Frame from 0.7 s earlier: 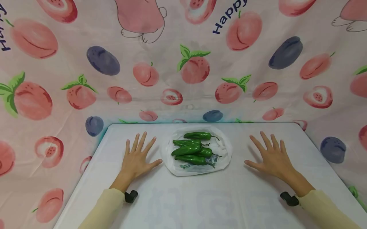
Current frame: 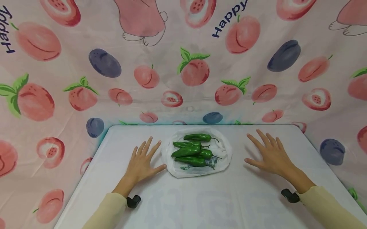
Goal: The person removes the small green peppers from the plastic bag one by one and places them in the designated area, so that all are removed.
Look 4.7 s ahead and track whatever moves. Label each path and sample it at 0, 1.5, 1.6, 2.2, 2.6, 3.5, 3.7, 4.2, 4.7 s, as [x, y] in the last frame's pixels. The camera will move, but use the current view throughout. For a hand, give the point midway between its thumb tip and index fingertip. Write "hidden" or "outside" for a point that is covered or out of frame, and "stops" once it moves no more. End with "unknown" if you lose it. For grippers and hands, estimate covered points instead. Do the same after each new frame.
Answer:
left hand: [164, 154] [172, 166] stops
right hand: [247, 147] [229, 138] [225, 138] [208, 135] [202, 136] [198, 138] stops

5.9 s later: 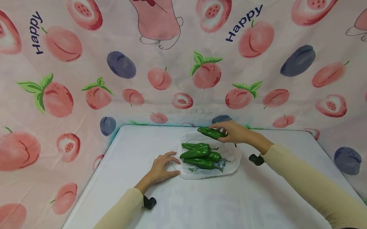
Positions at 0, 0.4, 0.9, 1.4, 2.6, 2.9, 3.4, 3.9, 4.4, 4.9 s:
small green pepper: [213, 134] [222, 133] [237, 134] [246, 137] [250, 142] stops
right hand: [215, 134] [223, 134] [238, 136] [248, 139] stops

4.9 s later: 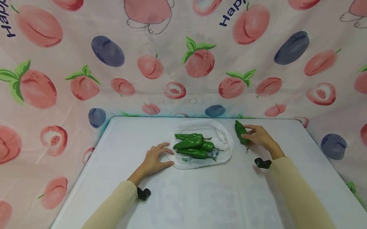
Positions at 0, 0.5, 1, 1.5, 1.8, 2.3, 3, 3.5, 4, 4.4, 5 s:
right hand: [243, 131] [243, 131] [243, 132] [244, 129] [245, 127] [247, 125] [245, 124] [237, 123] [227, 121] [215, 122] [197, 129]

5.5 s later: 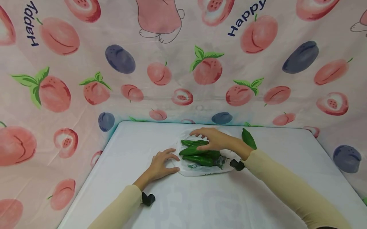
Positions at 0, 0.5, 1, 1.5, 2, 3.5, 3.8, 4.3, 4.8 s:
small green pepper: [194, 150] [193, 150] [192, 150] [192, 150] [193, 150] [195, 139] [193, 133] stops
right hand: [194, 142] [190, 147] [191, 151] [191, 152] [191, 153] [193, 141] [192, 134] stops

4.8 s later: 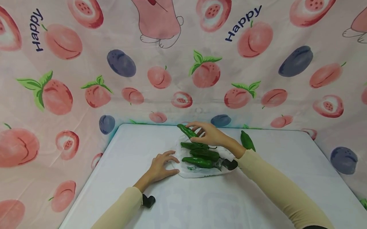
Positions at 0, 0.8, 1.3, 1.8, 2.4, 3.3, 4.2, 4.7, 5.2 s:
small green pepper: [190, 134] [203, 133] [217, 133] [231, 132] [249, 131] [261, 133] [262, 139] [260, 142] [259, 145]
right hand: [189, 133] [202, 132] [216, 132] [230, 131] [248, 130] [260, 130] [260, 134] [258, 137] [257, 140]

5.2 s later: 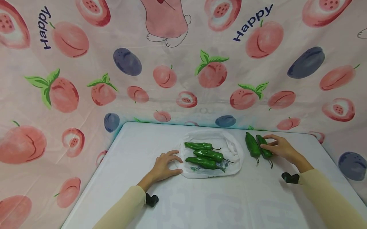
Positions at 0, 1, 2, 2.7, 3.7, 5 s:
right hand: [262, 142] [262, 141] [262, 142] [261, 141] [261, 130] [250, 128]

